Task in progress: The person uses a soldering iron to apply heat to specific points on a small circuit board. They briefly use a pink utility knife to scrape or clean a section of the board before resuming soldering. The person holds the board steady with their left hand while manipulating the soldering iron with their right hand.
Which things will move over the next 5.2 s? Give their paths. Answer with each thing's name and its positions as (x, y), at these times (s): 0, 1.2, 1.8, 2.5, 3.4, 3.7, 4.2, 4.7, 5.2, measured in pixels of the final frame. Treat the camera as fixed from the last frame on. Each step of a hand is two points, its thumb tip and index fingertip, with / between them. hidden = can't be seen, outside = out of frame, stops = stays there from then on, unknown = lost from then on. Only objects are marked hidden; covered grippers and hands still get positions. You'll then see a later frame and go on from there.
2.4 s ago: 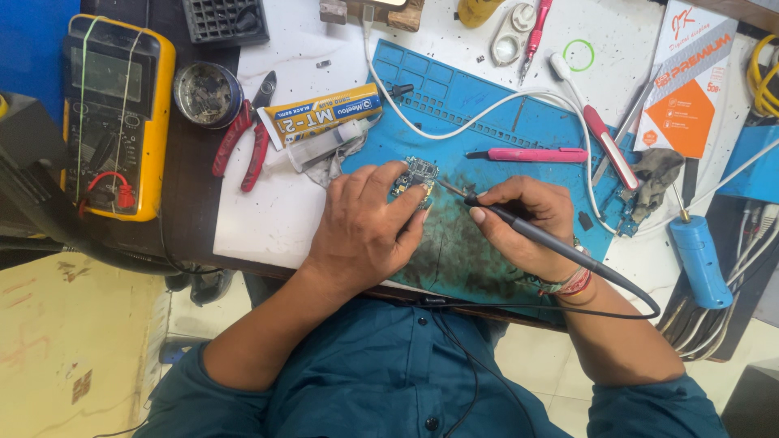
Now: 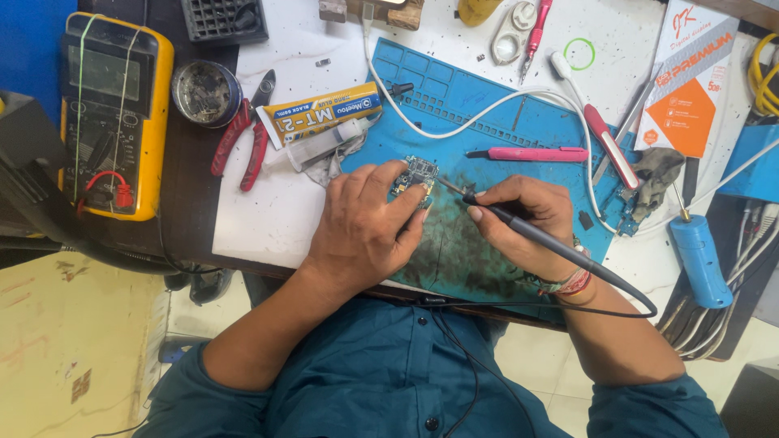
small circuit board: (415, 178) (417, 176) (415, 177) (414, 176) (427, 152) stops
black soldering iron: (523, 227) (518, 241) (515, 249) (517, 243) (528, 227) stops
left hand: (421, 216)/(420, 189) (415, 224)/(409, 195) (412, 228)/(411, 205) (409, 222)/(412, 195) (412, 196)/(419, 168) (412, 204)/(424, 172) stops
right hand: (474, 210)/(482, 201) (465, 224)/(473, 215) (461, 231)/(471, 224) (469, 225)/(479, 217) (474, 207)/(483, 198) stops

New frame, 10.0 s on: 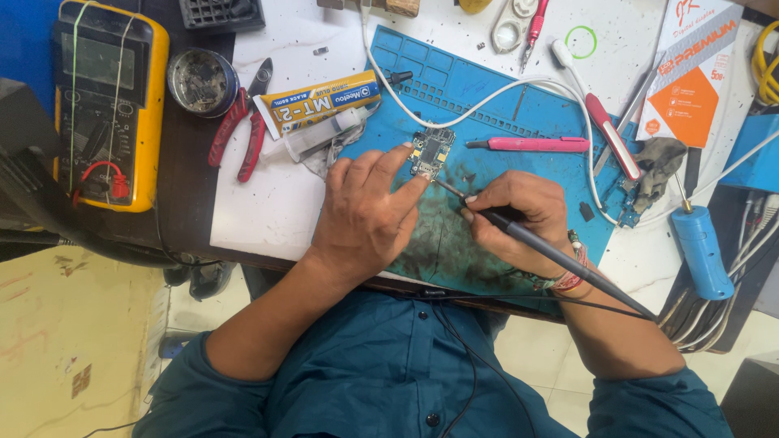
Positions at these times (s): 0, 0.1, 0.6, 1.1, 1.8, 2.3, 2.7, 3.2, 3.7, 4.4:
black soldering iron: (522, 234) (522, 234) (523, 234) (524, 230) (523, 231) (523, 232) (523, 232) (524, 232) (524, 231) (549, 221)
right hand: (473, 216)/(475, 203) (474, 214)/(474, 203) (474, 215)/(474, 204) (475, 211)/(477, 201) (474, 212)/(478, 202) (474, 213)/(478, 204) (473, 211)/(479, 203) (474, 211)/(478, 201) (474, 209)/(478, 200) (503, 173)/(513, 156)

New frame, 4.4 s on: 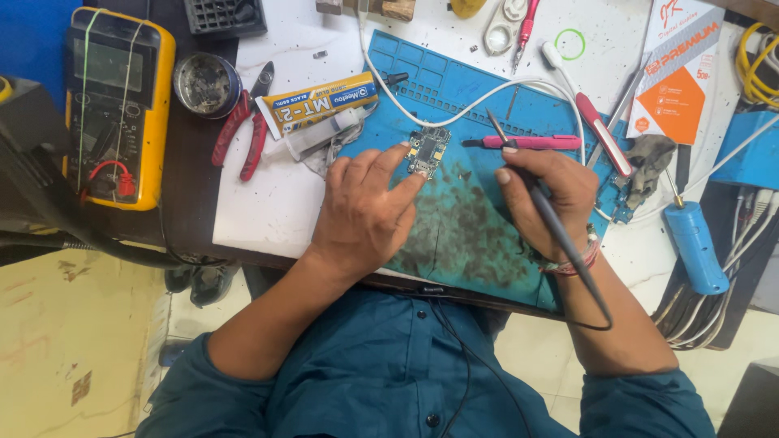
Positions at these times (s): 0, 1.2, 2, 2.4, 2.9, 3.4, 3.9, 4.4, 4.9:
black soldering iron: (544, 207) (536, 160) stops
pink utility knife: (529, 142) (529, 142) (537, 138) (548, 146) (584, 125) (570, 146) (543, 194) (524, 215) (523, 216)
translucent syringe: (319, 134) (321, 137) (317, 163) (389, 195) (395, 204) (400, 204) (404, 211) stops
left hand: (408, 202)/(419, 174) (332, 160)/(310, 134) (328, 172)/(313, 152) (395, 205)/(393, 174) (410, 214)/(401, 180) (414, 218)/(404, 183) (420, 222)/(411, 188) (417, 218)/(403, 194) (417, 218)/(402, 193)
right hand: (500, 169)/(510, 152) (520, 191)/(514, 139) (583, 131)/(588, 116) (561, 159)/(569, 155) (588, 140)/(597, 144) (581, 189)/(573, 143) (535, 205)/(529, 177) (504, 222)/(501, 201) (502, 223)/(501, 204)

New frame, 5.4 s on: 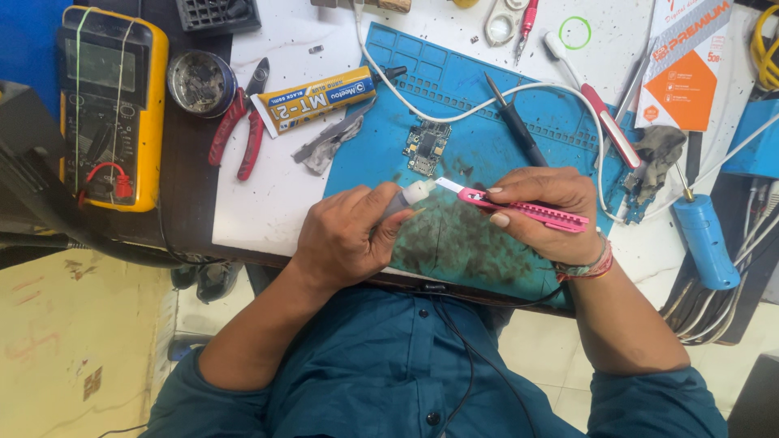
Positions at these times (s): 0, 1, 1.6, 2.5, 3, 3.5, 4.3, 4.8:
pink utility knife: (520, 208) (522, 181) (489, 171) (468, 176) (466, 179) (477, 150) stops
translucent syringe: (393, 206) (339, 146) (329, 155) stops
left hand: (409, 212)/(395, 187) (349, 160)/(337, 126) (415, 197)/(416, 170) stops
right hand: (497, 217)/(493, 196) (528, 238)/(510, 157) (484, 184)/(482, 162) (474, 185)/(472, 173) (476, 189)/(471, 179) (483, 164)/(484, 148) stops

